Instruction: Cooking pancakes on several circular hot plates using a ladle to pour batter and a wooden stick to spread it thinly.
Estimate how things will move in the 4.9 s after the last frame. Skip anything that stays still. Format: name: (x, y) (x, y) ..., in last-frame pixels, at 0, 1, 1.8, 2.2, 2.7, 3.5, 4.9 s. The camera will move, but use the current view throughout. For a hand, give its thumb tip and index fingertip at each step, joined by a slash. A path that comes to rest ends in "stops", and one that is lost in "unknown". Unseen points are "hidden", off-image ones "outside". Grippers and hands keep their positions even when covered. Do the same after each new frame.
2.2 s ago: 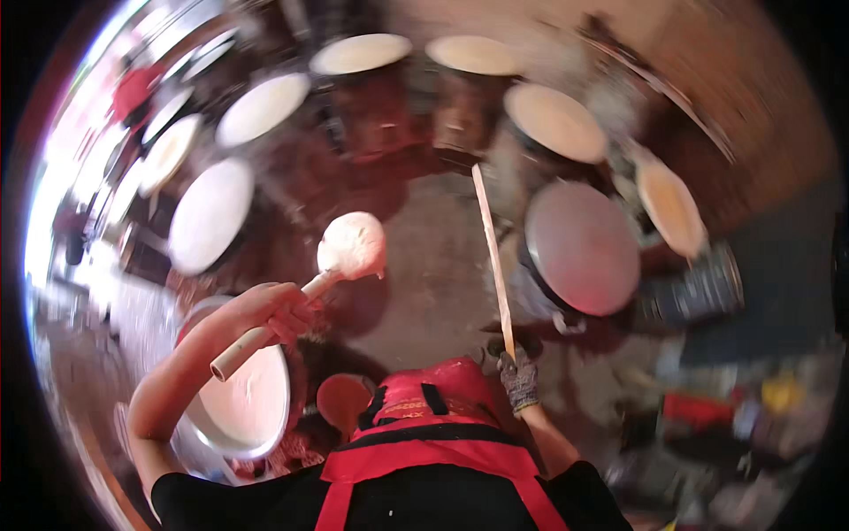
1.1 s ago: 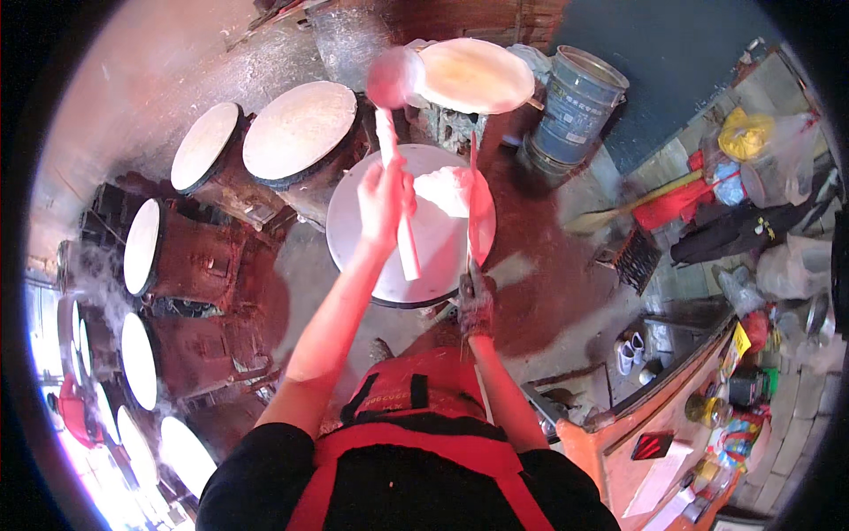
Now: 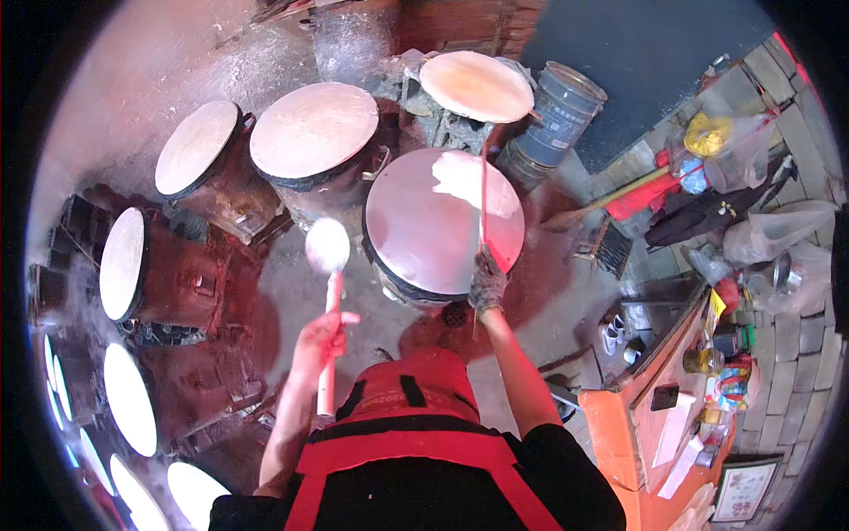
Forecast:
ladle with wooden handle: (332, 303) (376, 346) (382, 383) (360, 346) (296, 393) (303, 397) (405, 350)
flat wooden spreading stick: (483, 232) (476, 237) (475, 248) (476, 275) (398, 229) (435, 273) (499, 250)
left hand: (332, 315)/(349, 320) (393, 342)/(400, 339) (395, 378)/(404, 376) (386, 353)/(384, 363) (298, 410)/(312, 414) (315, 407)/(326, 401) (406, 366)/(414, 362)
right hand: (477, 258)/(483, 246) (506, 255)/(495, 249) (519, 268)/(507, 262) (517, 307)/(508, 295) (370, 270)/(378, 255) (414, 286)/(423, 276) (521, 289)/(514, 289)

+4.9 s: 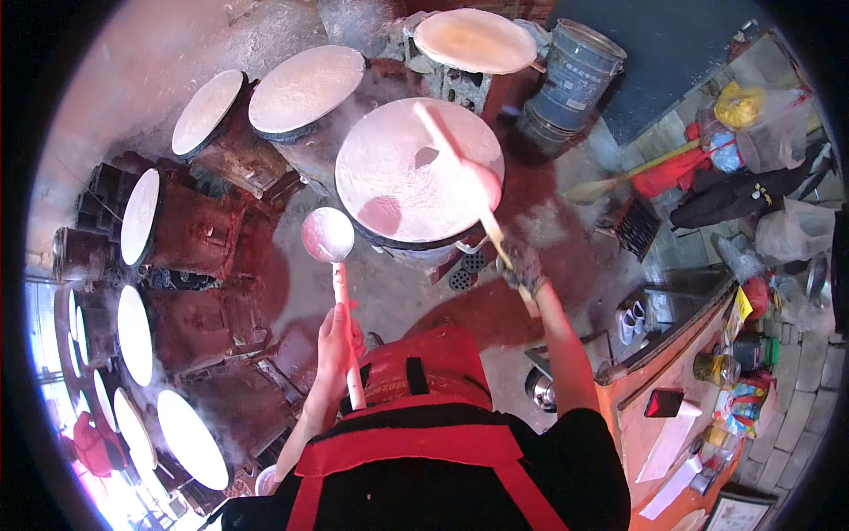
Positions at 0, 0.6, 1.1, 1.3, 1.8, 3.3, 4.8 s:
ladle with wooden handle: (341, 289) (348, 285) (343, 289) (349, 285) (386, 227) (165, 225) (149, 145)
flat wooden spreading stick: (480, 202) (467, 213) (465, 207) (472, 210) (419, 236) (229, 146) outside
large thin round pancake: (207, 112) (207, 112) (207, 112) (207, 112) (207, 112) (207, 112) outside
left hand: (336, 305)/(352, 304) (348, 301)/(359, 304) (344, 305)/(353, 308) (347, 298)/(354, 300) (392, 223)/(391, 228) (168, 226)/(171, 229) (149, 147)/(151, 146)
right hand: (501, 248)/(496, 248) (464, 240)/(468, 227) (462, 234)/(468, 219) (473, 237)/(474, 224) (426, 285)/(427, 273) (252, 169)/(258, 166) outside

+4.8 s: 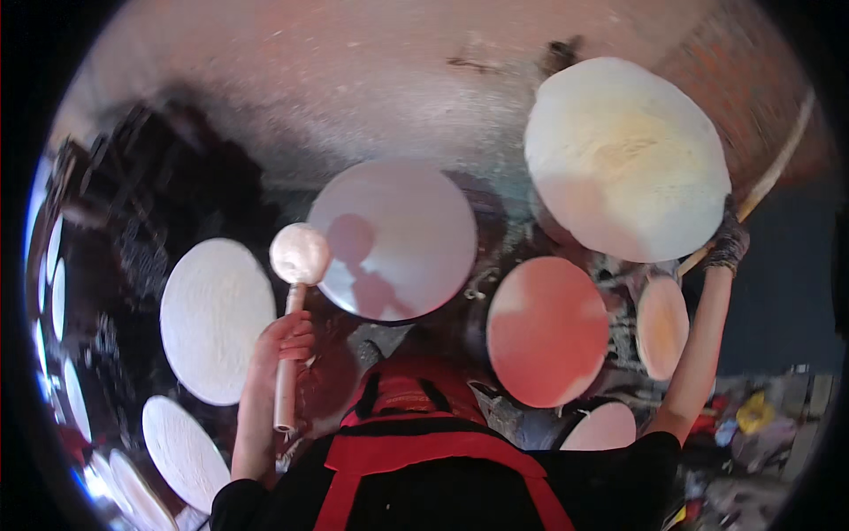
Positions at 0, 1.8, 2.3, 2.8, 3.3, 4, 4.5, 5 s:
ladle with wooden handle: (295, 308) (403, 222) (354, 206) (268, 315) (278, 339) (299, 352) (304, 358) (327, 398)
flat wooden spreading stick: (756, 196) (521, 307) (441, 266) (426, 290) (434, 273) (438, 250) (442, 225) (403, 236)
large thin round pancake: (627, 159) (658, 325) stops
left hand: (295, 314)/(302, 315) (406, 228)/(400, 223) (357, 219)/(348, 199) (285, 324)/(295, 337) (286, 341)/(296, 359) (314, 360)/(322, 377) (318, 361)/(335, 365) (350, 400)/(363, 408)
right hand: (722, 193)/(716, 202) (489, 344)/(500, 337) (422, 290)/(439, 274) (425, 308)/(429, 294) (443, 305)/(438, 290) (449, 266)/(439, 251) (456, 255)/(446, 243) (443, 251)/(432, 251)

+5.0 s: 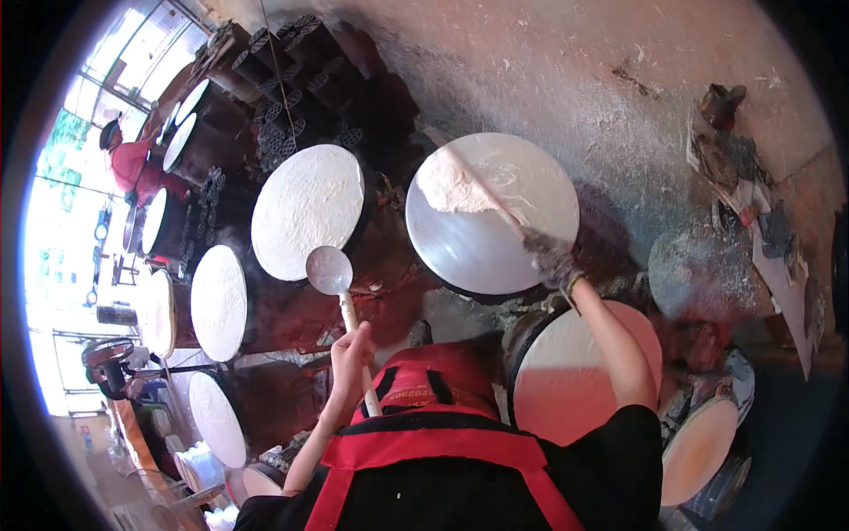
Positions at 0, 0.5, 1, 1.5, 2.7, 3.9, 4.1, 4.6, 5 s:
ladle with wooden handle: (349, 313) (350, 295) (286, 322) (271, 330) (340, 338) (376, 333) (385, 302) (420, 275) (347, 314)
flat wooden spreading stick: (508, 219) (493, 294) (435, 219) (431, 264) (517, 283) (538, 284) (490, 299) (491, 310) (478, 295)
left hand: (367, 327)/(374, 341) (351, 309)/(366, 311) (281, 340)/(284, 352) (279, 348)/(289, 350) (336, 345)/(362, 352) (373, 347)/(380, 345) (388, 313)/(386, 319) (419, 273)/(414, 275) (355, 324)/(350, 327)
right hand: (539, 252)/(529, 247) (510, 335)/(511, 323) (413, 245)/(407, 244) (420, 283)/(407, 294) (513, 313)/(504, 319) (519, 300)/(524, 288) (479, 340)/(493, 327) (482, 326)/(481, 313) (460, 348)/(471, 342)

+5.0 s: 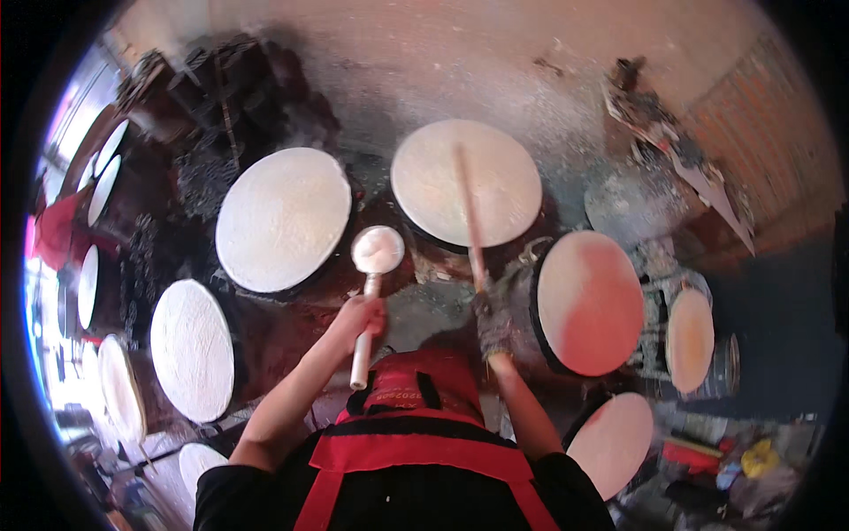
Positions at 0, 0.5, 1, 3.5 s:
ladle with wooden handle: (371, 292) (368, 322) (424, 356) (483, 455)
flat wooden spreading stick: (475, 252) (502, 274) (521, 311) (673, 369)
left hand: (383, 301)/(378, 306) (373, 329)/(371, 332) (426, 360)/(429, 360) (476, 461)/(489, 457)
right hand: (473, 306)/(479, 299) (500, 361)/(512, 346) (546, 350)/(557, 336) (658, 360)/(653, 355)

